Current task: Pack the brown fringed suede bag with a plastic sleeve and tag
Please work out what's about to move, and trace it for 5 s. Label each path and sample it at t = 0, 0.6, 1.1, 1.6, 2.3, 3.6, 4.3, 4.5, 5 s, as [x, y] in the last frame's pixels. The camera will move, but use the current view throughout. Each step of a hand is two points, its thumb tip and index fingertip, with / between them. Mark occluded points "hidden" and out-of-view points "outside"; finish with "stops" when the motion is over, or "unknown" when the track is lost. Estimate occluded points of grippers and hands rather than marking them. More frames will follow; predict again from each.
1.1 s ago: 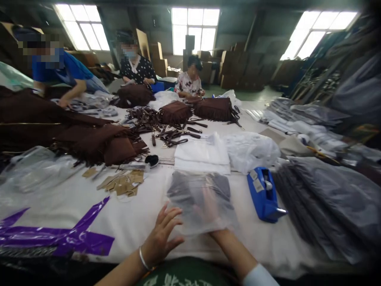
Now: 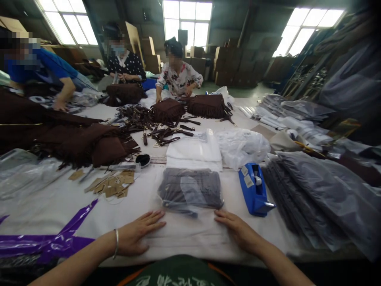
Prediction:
fringed bag in translucent plastic sleeve: [190, 193] [187, 184] [182, 212] [186, 210] [184, 208] [182, 210] [180, 209] [167, 201] [170, 206]
left hand: [141, 248]/[165, 224] [152, 223]/[158, 220] [140, 214]/[140, 219] [179, 207]/[175, 209] [180, 207]/[176, 207] [177, 206]/[174, 208] [172, 212]/[170, 211] [159, 213]/[158, 212] unknown

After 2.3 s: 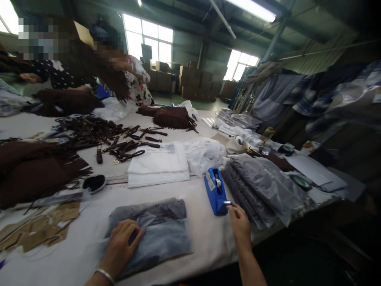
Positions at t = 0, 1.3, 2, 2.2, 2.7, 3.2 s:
fringed bag in translucent plastic sleeve: [149, 232] [147, 235] [144, 235] [128, 229] [132, 235] [135, 241]
left hand: [144, 232]/[139, 233] [140, 232]/[137, 236] [134, 241]/[131, 241] [117, 249]/[115, 247] unknown
right hand: [230, 206]/[227, 207] [157, 231]/[143, 212] [163, 211]/[159, 199] [140, 221]/[146, 223] unknown

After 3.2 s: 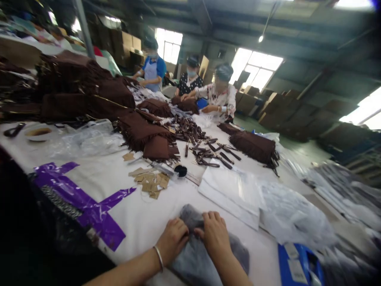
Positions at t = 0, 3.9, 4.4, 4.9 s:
brown fringed suede bag with tag: hidden [152, 118] [153, 118] [196, 153]
left hand: [188, 238]/[188, 238] [159, 124]/[157, 119] [156, 115]/[157, 113] [178, 138]/[181, 135]

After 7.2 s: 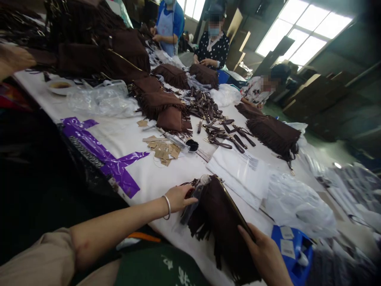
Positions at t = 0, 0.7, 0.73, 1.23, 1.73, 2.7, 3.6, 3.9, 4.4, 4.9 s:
brown fringed suede bag with tag: [225, 226] [223, 225] [223, 227] [224, 231] [222, 233] [249, 223] [220, 214] [222, 221] [224, 224] [226, 227]
left hand: [196, 200]/[195, 194] [206, 189]/[201, 192] [205, 190]/[198, 194] [207, 191]/[200, 200] [195, 198]/[186, 199] [212, 188]/[214, 200] [174, 203]/[174, 200] [180, 214]/[172, 220] [180, 217]/[170, 224] [196, 237]/[182, 245]
right hand: [241, 229]/[237, 227] [238, 234]/[235, 230] [238, 234]/[235, 230] [237, 237]/[233, 232] [238, 240]/[233, 234] unknown

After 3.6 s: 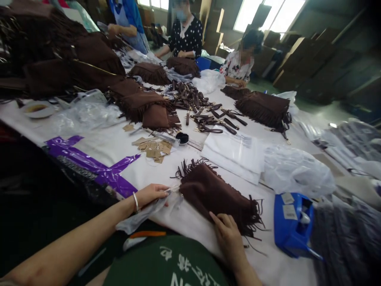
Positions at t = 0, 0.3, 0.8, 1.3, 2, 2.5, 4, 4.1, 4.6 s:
brown fringed suede bag with tag: [217, 196] [218, 200] [220, 203] [222, 205] [220, 201] [220, 199] [218, 201] [220, 201] [221, 203]
left hand: [170, 196]/[172, 193] [175, 205]/[171, 212] [176, 207]/[169, 216] [195, 221]/[184, 232] [202, 197]/[198, 207] [181, 195]/[181, 205] [206, 204]/[217, 192] [210, 208]/[223, 198] [218, 215]/[231, 204]
right hand: [219, 224]/[211, 212] [212, 216]/[210, 203] [189, 213]/[183, 189] [193, 218]/[190, 200] [205, 230]/[198, 216] [206, 212]/[198, 196] [225, 233]/[224, 216] [231, 228]/[232, 211] [249, 212]/[250, 198]

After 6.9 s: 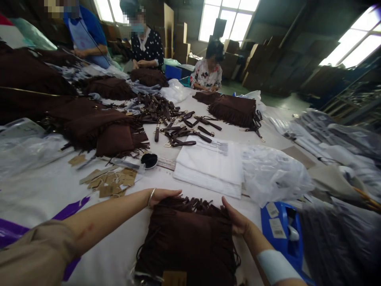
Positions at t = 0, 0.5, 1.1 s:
brown fringed suede bag with tag: [188, 242] [190, 248] [187, 260]
left hand: [182, 193]/[185, 209] [175, 263]/[191, 242] outside/[184, 284]
right hand: [220, 198]/[207, 215] [208, 265]/[198, 242] unknown

